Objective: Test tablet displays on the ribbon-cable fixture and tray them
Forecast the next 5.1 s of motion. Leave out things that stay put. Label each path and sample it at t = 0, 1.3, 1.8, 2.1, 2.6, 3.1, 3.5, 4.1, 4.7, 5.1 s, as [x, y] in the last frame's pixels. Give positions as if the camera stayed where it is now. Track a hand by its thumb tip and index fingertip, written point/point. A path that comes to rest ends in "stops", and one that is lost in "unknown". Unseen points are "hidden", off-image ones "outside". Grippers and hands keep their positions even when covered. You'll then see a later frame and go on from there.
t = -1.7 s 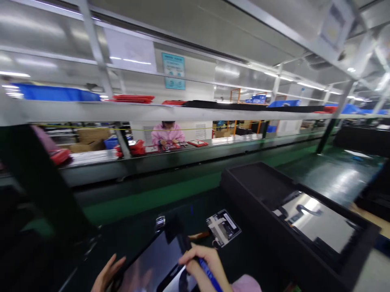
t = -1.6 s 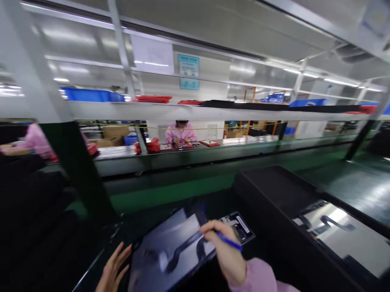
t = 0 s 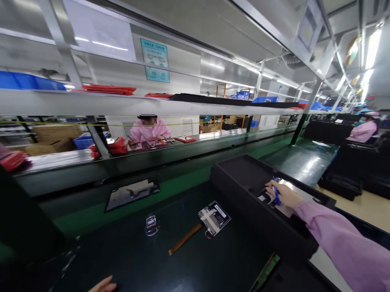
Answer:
tablet display panel: [297, 200] [193, 277] [168, 289] outside outside outside outside [158, 276] stops
blue pen: [276, 193] [207, 225] [181, 227] [186, 228] [198, 221] [200, 208] [199, 210] [194, 224] stops
orange ribbon cable: [185, 239] [185, 239] [185, 239] [185, 239] [176, 231] [181, 211] [179, 214] [175, 222] [180, 217] [181, 220]
right hand: [263, 184]/[271, 190] [194, 214]/[192, 226] [168, 227]/[179, 228] [169, 228]/[185, 229] [176, 225]/[190, 219] [184, 207]/[195, 209] [183, 210]/[194, 210] [176, 222]/[190, 221] [179, 221]/[192, 222] [179, 224]/[192, 222]

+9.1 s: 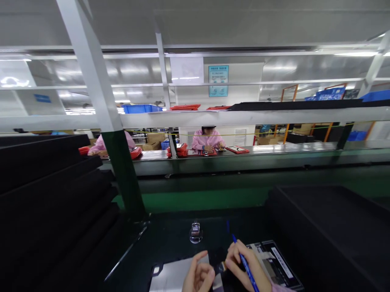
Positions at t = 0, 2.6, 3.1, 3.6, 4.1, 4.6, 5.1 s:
tablet display panel: [186, 277] hidden hidden [186, 265] [186, 257] [188, 254] [188, 253]
blue pen: [246, 264] [265, 259] [266, 259] [262, 258] [237, 270] [229, 271] [228, 270]
orange ribbon cable: [224, 266] [240, 259] [240, 259] [240, 259] hidden hidden hidden
right hand: [226, 256]/[239, 265] [259, 248]/[248, 239] [260, 247]/[249, 240] [262, 249]/[249, 238] [220, 251]/[230, 264] [216, 263]/[223, 270] [211, 263]/[224, 270]

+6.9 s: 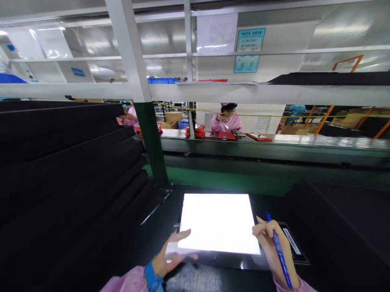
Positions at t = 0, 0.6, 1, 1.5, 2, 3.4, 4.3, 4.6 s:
tablet display panel: [218, 226] [215, 227] [214, 224] [215, 225] [219, 227] [216, 226] [208, 217] [207, 216]
blue pen: [279, 250] [268, 251] [268, 249] [259, 257] [275, 247] [260, 242] [264, 243] [254, 236]
right hand: [254, 228]/[267, 242] [244, 228]/[254, 254] [245, 231]/[258, 258] [245, 249]/[251, 269] [249, 223]/[263, 236] [241, 221]/[249, 232] [252, 224]/[257, 238] [242, 222]/[251, 229]

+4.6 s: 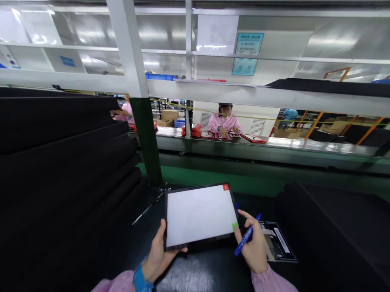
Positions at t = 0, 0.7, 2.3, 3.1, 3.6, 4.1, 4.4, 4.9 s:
tablet display panel: [201, 216] [198, 215] hidden hidden [203, 233] [205, 240] [204, 250] [204, 250]
blue pen: [247, 235] [271, 239] hidden hidden [246, 243] [249, 255] [261, 265] [251, 252]
right hand: [236, 222]/[244, 228] [264, 228]/[261, 226] unknown

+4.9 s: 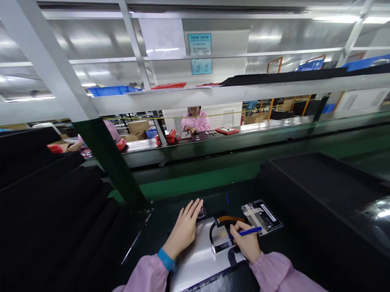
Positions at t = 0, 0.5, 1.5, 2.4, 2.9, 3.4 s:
tablet display panel: [204, 255] [204, 255] [204, 255] [206, 246] [208, 244] hidden
blue pen: [246, 233] [249, 233] [239, 250] hidden hidden hidden
orange ribbon cable: [230, 219] [230, 219] [237, 220] [229, 229] [229, 229] hidden
left hand: [186, 223]/[202, 201] [194, 217]/[203, 201] [228, 243]/[225, 254] [189, 247]/[192, 233] [185, 236]/[189, 223] [144, 222]/[156, 222]
right hand: [229, 221]/[236, 236] [230, 220]/[237, 236] [230, 235]/[226, 242] [249, 253]/[240, 239] unknown

